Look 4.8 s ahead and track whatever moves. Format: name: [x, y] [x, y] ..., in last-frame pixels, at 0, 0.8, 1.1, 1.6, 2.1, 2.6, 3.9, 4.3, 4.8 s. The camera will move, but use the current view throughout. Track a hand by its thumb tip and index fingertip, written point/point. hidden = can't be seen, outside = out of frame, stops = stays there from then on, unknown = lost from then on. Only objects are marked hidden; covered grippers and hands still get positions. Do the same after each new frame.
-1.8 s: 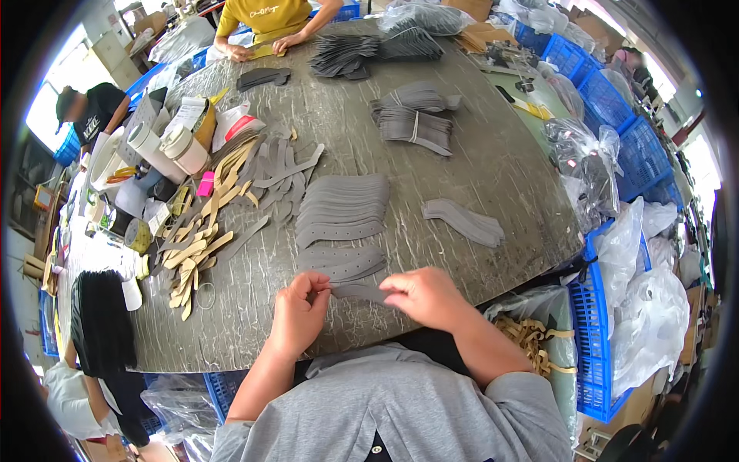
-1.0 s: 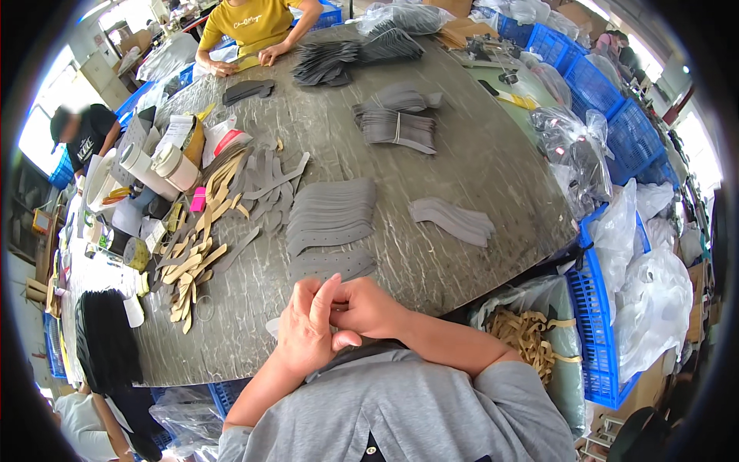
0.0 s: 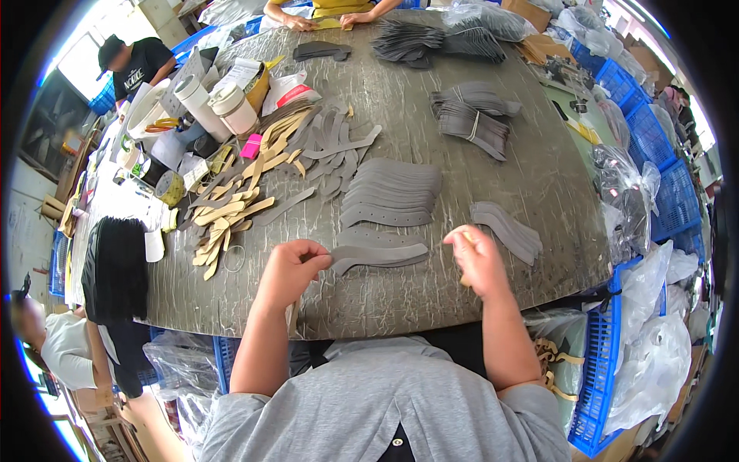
gray perforated panel: [381, 245] [381, 245] [381, 245] [381, 245] [381, 245] [380, 254] [385, 216] stops
curved gray adhesive strip: hidden hidden hidden hidden hidden hidden [353, 294] [377, 280] [380, 262]
bunch of tan backing papers: [466, 263] [432, 248] [432, 247] [430, 243] [422, 242] [444, 272] hidden [393, 305] [449, 257]
left hand: [328, 259]/[327, 257] [341, 264]/[337, 266] [341, 265]/[336, 266] [339, 265]/[335, 266] [338, 266]/[334, 265] [340, 265]/[334, 263] [411, 339]/[407, 258] [384, 279]/[382, 248] [344, 269]/[343, 262]
right hand: [453, 236]/[447, 244] [415, 244]/[421, 239] [416, 244]/[421, 239] [414, 242]/[420, 238] [412, 241]/[421, 236] [399, 274]/[385, 256] [376, 301]/[368, 298] [382, 284]/[385, 287] [484, 224]/[482, 229]

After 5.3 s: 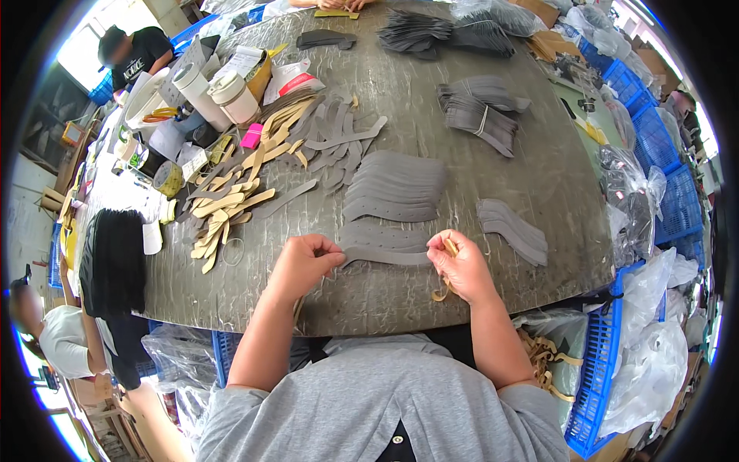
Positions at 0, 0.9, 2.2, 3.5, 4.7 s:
curved gray adhesive strip: hidden hidden [356, 280] [396, 308] [385, 248]
bunch of tan backing papers: [447, 263] [436, 250] hidden [402, 285] [438, 241]
left hand: [340, 259]/[338, 257] [344, 258]/[338, 256] [420, 312]/[409, 234] [388, 277]/[392, 268] [345, 246]/[340, 245]
right hand: [429, 249]/[430, 249] [419, 249]/[426, 246] [388, 282]/[383, 276] [406, 265]/[396, 259] [423, 243]/[430, 242]

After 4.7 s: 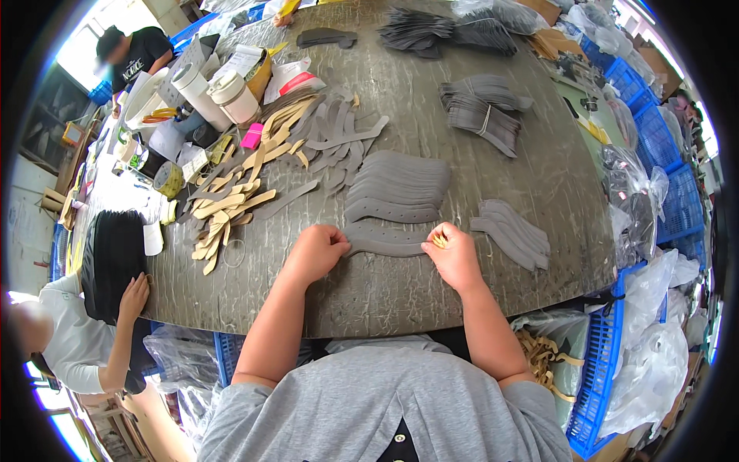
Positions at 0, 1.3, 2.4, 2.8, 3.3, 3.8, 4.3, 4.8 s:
curved gray adhesive strip: hidden [510, 227] [388, 284] [404, 321] [333, 222] [312, 245] [387, 277] [386, 275]
bunch of tan backing papers: [440, 241] [554, 268] [418, 321] [425, 304] hidden hidden hidden hidden
left hand: [346, 247]/[342, 246] [359, 250]/[356, 232] [421, 328]/[422, 266] [398, 289]/[415, 281] [295, 245]/[292, 243] [264, 268]/[263, 264] [339, 282]/[338, 281] [344, 280]/[340, 278]
right hand: [425, 244]/[432, 242] [516, 241]/[524, 232] [379, 294]/[374, 288] [420, 282]/[407, 274] [544, 346]/[551, 348] [362, 252]/[379, 194] [429, 269]/[432, 264] [426, 263]/[431, 257]

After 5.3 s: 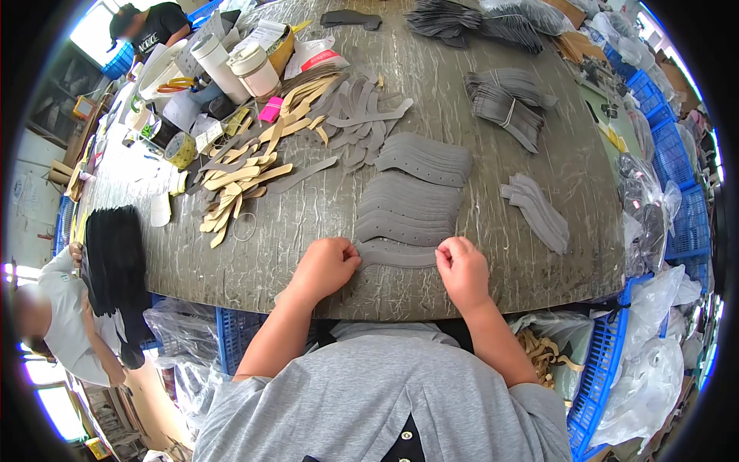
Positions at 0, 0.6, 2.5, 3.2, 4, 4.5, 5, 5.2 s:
gray perforated panel: [398, 251] [386, 257] [411, 233] stops
curved gray adhesive strip: hidden hidden [395, 275] [388, 256] [400, 252] stops
bunch of tan backing papers: hidden hidden hidden [419, 265] [456, 239] [455, 243] [449, 250] [488, 276]
left hand: [356, 260]/[351, 258] [363, 268]/[365, 258] [418, 310]/[423, 234] [392, 272]/[397, 262] [360, 249]/[353, 249] stops
right hand: [439, 253]/[443, 247] [396, 273]/[393, 254] [392, 272]/[390, 275] [428, 257]/[423, 259] [439, 245]/[444, 241] [440, 249]/[447, 246] [440, 250]/[447, 246] [427, 258]/[428, 245]

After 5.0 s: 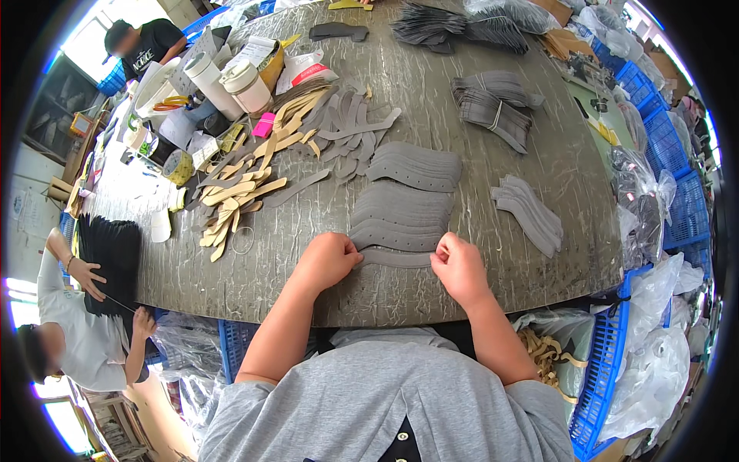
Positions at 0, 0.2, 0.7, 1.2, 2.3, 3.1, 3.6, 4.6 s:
gray perforated panel: [397, 254] [392, 255] [387, 260] [400, 222] stops
curved gray adhesive strip: hidden hidden hidden hidden [375, 272] [401, 264] stops
bunch of tan backing papers: [443, 254] [482, 278] [462, 289] [525, 273] [415, 273] [441, 274] [453, 274] [451, 270]
left hand: [359, 258]/[350, 258] [360, 258]/[350, 257] [368, 263]/[367, 256] [381, 270]/[393, 244] [363, 230]/[374, 228] [348, 261]/[344, 260] stops
right hand: [435, 255]/[440, 251] [421, 263]/[422, 250] [399, 277]/[397, 259] [473, 243]/[475, 234] [415, 262]/[412, 262] [465, 263]/[462, 265] [438, 274]/[443, 270] [439, 268]/[441, 263]

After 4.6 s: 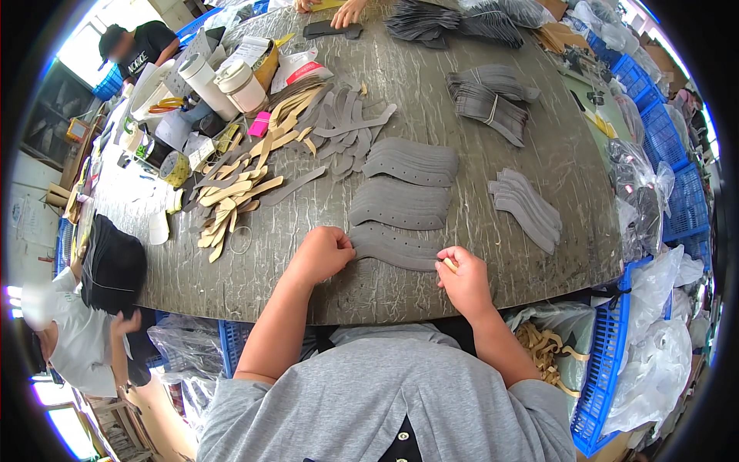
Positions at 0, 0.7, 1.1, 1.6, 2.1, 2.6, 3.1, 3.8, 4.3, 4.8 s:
gray perforated panel: [397, 249] [397, 250] [401, 265] [392, 220] stops
curved gray adhesive strip: hidden hidden hidden [532, 193] [479, 216] [393, 251] [287, 291] [300, 313] [309, 313] [382, 284]
bunch of tan backing papers: [450, 266] [479, 293] [471, 271] [570, 235] hidden hidden hidden hidden hidden hidden
left hand: [349, 254]/[345, 254] [350, 253]/[344, 251] [368, 266]/[367, 267] [359, 248]/[359, 240] [297, 231]/[299, 225] [262, 275]/[267, 281] [372, 328]/[340, 249] [400, 336]/[368, 261] [397, 325]/[372, 253] [371, 259]/[377, 239]
right hand: [438, 264]/[440, 258] [422, 294]/[415, 269] [414, 280]/[416, 256] [537, 215]/[543, 197] [580, 308]/[580, 304] [407, 256]/[412, 208] [347, 293]/[344, 262] [351, 303]/[341, 274] [352, 301]/[350, 286] [406, 252]/[404, 253]

